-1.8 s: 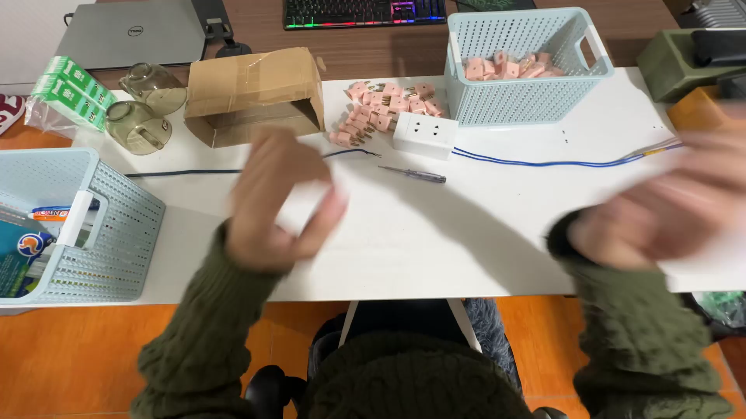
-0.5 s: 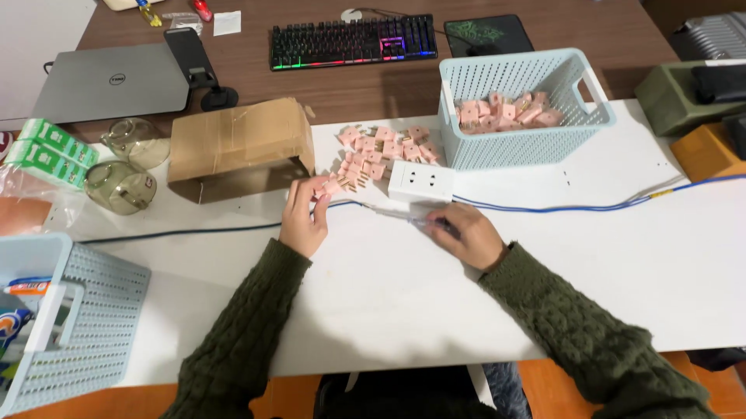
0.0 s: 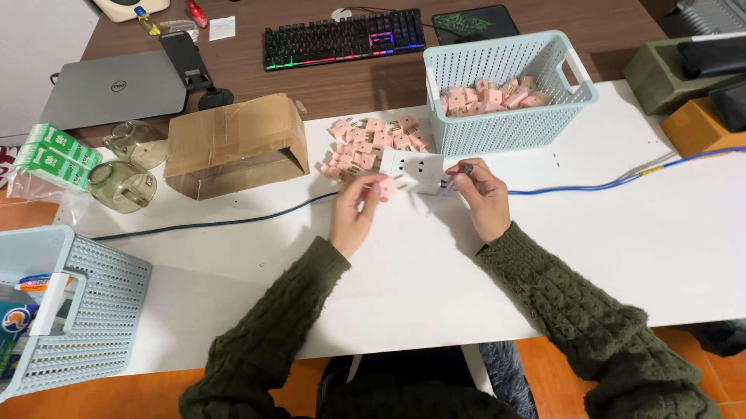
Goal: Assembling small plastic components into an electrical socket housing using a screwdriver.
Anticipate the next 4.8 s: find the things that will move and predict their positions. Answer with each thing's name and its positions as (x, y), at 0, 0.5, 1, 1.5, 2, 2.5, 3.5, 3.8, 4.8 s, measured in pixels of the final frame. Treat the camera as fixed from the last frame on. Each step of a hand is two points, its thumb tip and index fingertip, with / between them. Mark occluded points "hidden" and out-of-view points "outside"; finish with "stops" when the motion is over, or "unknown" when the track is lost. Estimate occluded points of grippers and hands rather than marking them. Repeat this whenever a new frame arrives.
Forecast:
small clear-handled screwdriver: (452, 179) (435, 207) (430, 213) (422, 215) (420, 218) (422, 220) (423, 212) (425, 209) (420, 219)
pink two-pin plug: (386, 187) (400, 217) (402, 218) (394, 222) (395, 223) (395, 223) (391, 211) (392, 212) (393, 226)
left hand: (375, 188)/(384, 177) (392, 211)/(398, 202) (400, 221)/(406, 207) (393, 233)/(399, 208) (394, 234)/(402, 209) (395, 234)/(403, 208) (388, 222)/(395, 200) (390, 223)/(394, 200) (389, 225)/(396, 218)
right hand: (454, 174)/(448, 173) (403, 233)/(409, 191) (403, 229)/(407, 210) (398, 232)/(402, 212) (399, 233)/(402, 214) (401, 232)/(404, 213) (400, 223)/(400, 198) (404, 219)/(402, 200) (406, 226)/(410, 220)

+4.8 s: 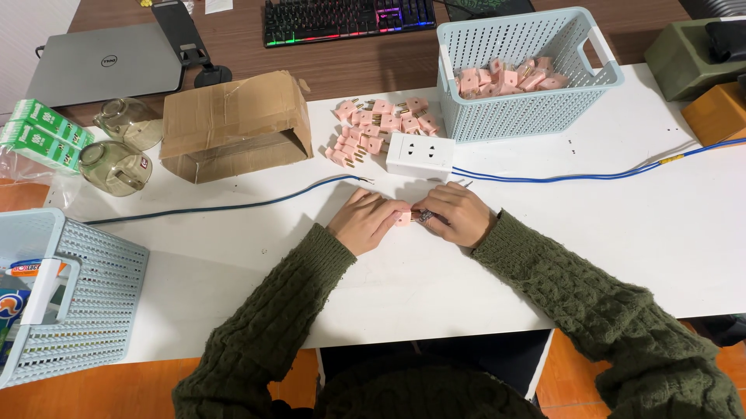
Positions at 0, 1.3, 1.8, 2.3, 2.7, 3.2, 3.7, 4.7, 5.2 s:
left hand: (398, 216)/(405, 208) (408, 231)/(410, 214) (406, 221)/(404, 204) (408, 235)/(405, 213) (407, 233)/(407, 212) (407, 237)/(404, 218) stops

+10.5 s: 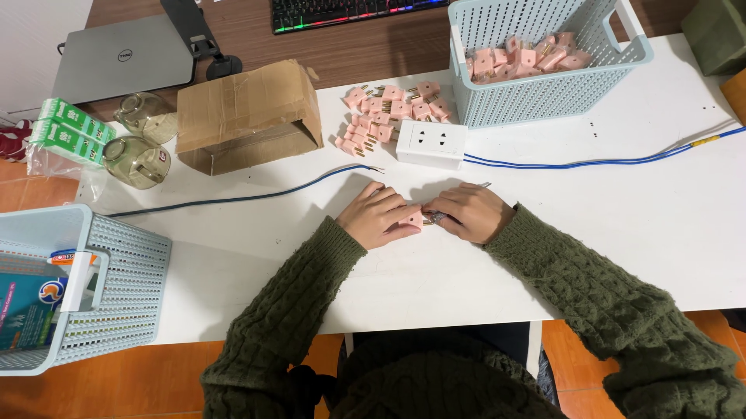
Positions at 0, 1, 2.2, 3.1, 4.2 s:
small clear-handled screwdriver: (446, 212) (446, 212) (435, 184) (422, 194) (422, 191)
left hand: (418, 229)/(419, 209) (418, 232)/(417, 207) (417, 216)/(407, 201) (417, 219)/(407, 205) (417, 220)/(405, 209)
right hand: (438, 220)/(431, 212) (434, 219)/(431, 214) (434, 189)/(435, 165) (424, 193)/(413, 183) (420, 194)/(413, 172)

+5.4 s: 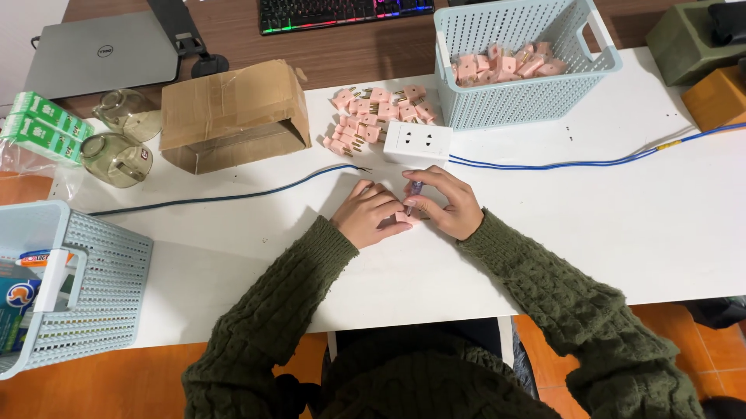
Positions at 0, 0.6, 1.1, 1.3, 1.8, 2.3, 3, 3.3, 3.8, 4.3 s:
small clear-handled screwdriver: (414, 194) (419, 190) (419, 194) (417, 196) (414, 194) (407, 202) (407, 209) (407, 212) (407, 218) (417, 215)
left hand: (411, 225)/(399, 211) (411, 226)/(399, 213) (411, 224)/(402, 211) (410, 224)/(401, 212) (411, 225)/(397, 219) (410, 231)/(397, 225) (409, 223)/(401, 219) (412, 231)/(401, 223) (414, 239)/(403, 230) (417, 241)/(407, 222)
right hand: (406, 199)/(406, 173) (413, 195)/(413, 168) (424, 193)/(414, 170) (422, 195)/(411, 174) (409, 200)/(412, 178) (398, 215)/(398, 191) (416, 204)/(407, 203) (406, 217)/(392, 216) (410, 215)/(395, 204) (417, 212)/(408, 198)

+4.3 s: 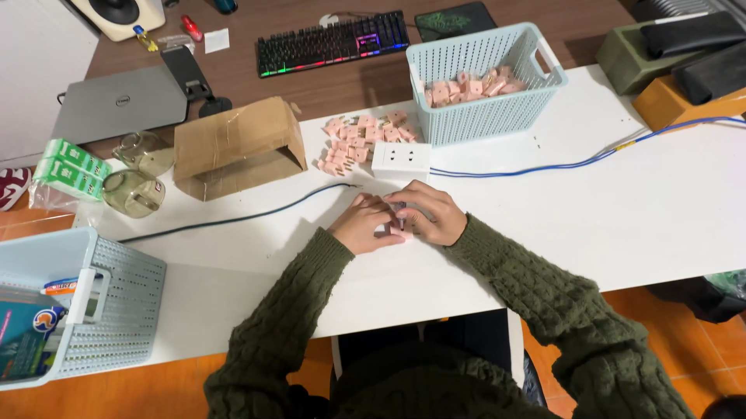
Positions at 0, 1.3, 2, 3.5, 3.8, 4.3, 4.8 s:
small clear-handled screwdriver: (399, 213) (403, 210) (402, 214) (423, 185) (433, 166) (437, 190) (427, 226)
pink two-pin plug: (397, 230) (400, 229) (398, 229) (400, 227) (399, 223) (393, 216) (356, 185)
left hand: (405, 241)/(394, 226) (402, 234)/(388, 228) (401, 233)/(390, 226) (404, 234)/(392, 224) (401, 229)/(400, 228) (387, 210)/(394, 202) (338, 182)/(345, 176)
right hand: (398, 211)/(389, 199) (403, 210)/(396, 193) (398, 215)/(391, 202) (429, 179)/(426, 157) (436, 170)/(425, 151) (417, 187)/(416, 185) (403, 233)/(401, 230)

